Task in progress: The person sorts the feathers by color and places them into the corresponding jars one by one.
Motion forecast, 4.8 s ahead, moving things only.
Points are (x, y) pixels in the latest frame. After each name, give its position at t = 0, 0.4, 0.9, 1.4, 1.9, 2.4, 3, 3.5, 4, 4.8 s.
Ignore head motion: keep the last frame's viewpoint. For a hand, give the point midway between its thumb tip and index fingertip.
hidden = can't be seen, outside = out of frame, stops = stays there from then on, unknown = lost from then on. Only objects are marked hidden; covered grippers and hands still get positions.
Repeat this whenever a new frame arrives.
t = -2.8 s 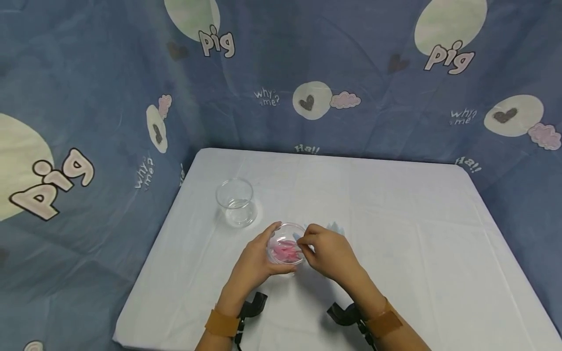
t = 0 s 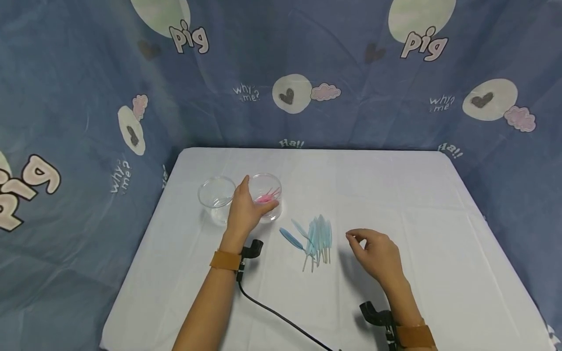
clear round jar: (218, 201) (218, 201) (225, 201) (221, 199) (219, 201) (238, 220) (277, 247) stops
light blue feather: (329, 236) (329, 236) (329, 236) (329, 236) (329, 236) (329, 236) (329, 236) (330, 234) (327, 236) (345, 229)
left hand: (255, 188) (259, 191) (231, 183) (220, 186) (216, 191) (233, 215) (271, 243) stops
right hand: (338, 236) (339, 235) (342, 233) (339, 232) (339, 233) (333, 235) (323, 253) (323, 255) (328, 253) (349, 241)

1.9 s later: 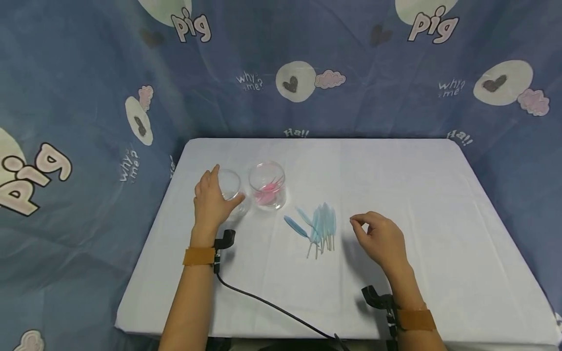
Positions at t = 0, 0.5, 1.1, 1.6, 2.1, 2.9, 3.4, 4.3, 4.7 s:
clear round jar: (224, 191) (243, 209) (281, 235) stops
light blue feather: (334, 223) (334, 223) (334, 223) (334, 223) (331, 225) (349, 218) (349, 211) (278, 231) (277, 238)
left hand: (221, 181) (237, 204) (275, 231) stops
right hand: (342, 221) (337, 223) (326, 242) (327, 244) (332, 241) (353, 230) (353, 215) (285, 230) (279, 233)

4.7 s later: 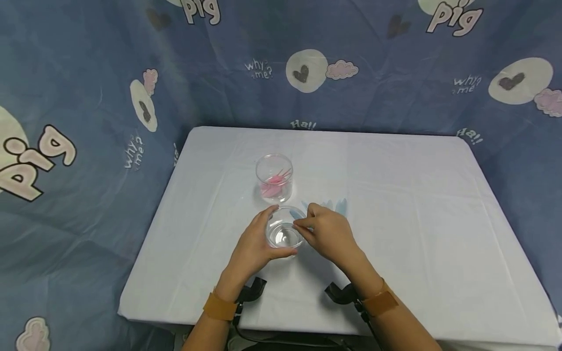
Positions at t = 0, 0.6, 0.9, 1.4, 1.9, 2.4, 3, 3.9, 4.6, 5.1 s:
light blue feather: (343, 217) (343, 217) (343, 217) (339, 215) (335, 216) (335, 219) (359, 206) (292, 222) (284, 230) (287, 234)
right hand: (287, 227) (306, 213) (338, 231) (336, 243) (338, 241) (343, 241) (364, 217) (303, 222) (287, 224) (306, 217)

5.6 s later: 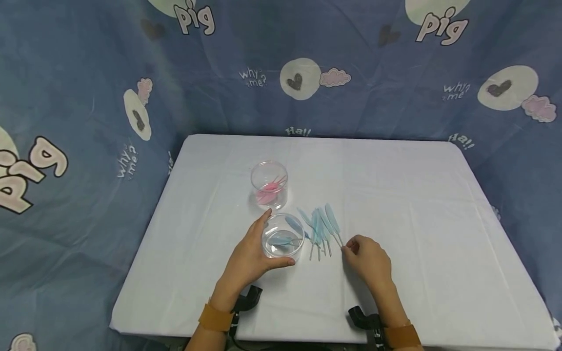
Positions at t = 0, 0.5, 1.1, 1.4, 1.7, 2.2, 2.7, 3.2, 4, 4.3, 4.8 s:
light blue feather: (334, 220) (342, 219) (332, 225) (338, 218) (338, 210) (310, 225) (285, 236) (278, 239) (281, 240) hidden hidden
right hand: (337, 248) (337, 244) (341, 244) (348, 240) (350, 230) (323, 232) (297, 234) (281, 238) (316, 220) (329, 239) (331, 246)

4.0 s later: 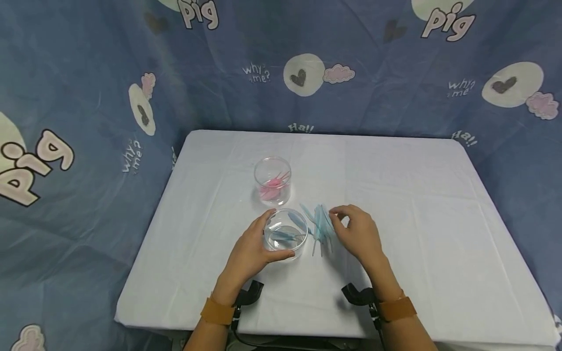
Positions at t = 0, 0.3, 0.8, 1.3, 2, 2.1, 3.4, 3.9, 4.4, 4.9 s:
light blue feather: (329, 220) (329, 220) (331, 220) (330, 220) (336, 213) (333, 212) (283, 232) (286, 236) hidden hidden
right hand: (320, 216) (332, 235) (335, 242) (337, 243) (340, 240) (337, 239) (288, 234) (308, 217) (327, 243) (332, 245)

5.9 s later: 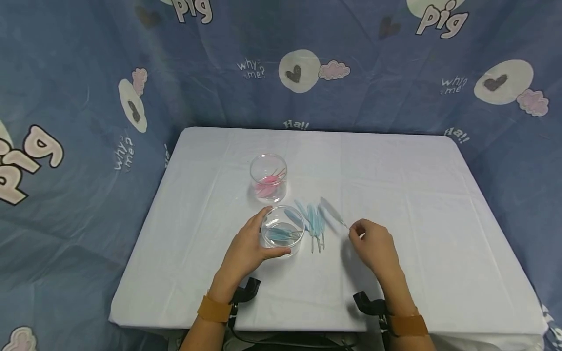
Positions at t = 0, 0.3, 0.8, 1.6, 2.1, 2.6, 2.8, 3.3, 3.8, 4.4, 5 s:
gray-blue feather: (333, 212) (322, 203) (285, 224) (280, 230) (283, 230) hidden hidden hidden hidden hidden hidden
right hand: (342, 229) (340, 215) (300, 226) (285, 230) (318, 226) (320, 245) (321, 246) (327, 247) (329, 247) (331, 246) (329, 241)

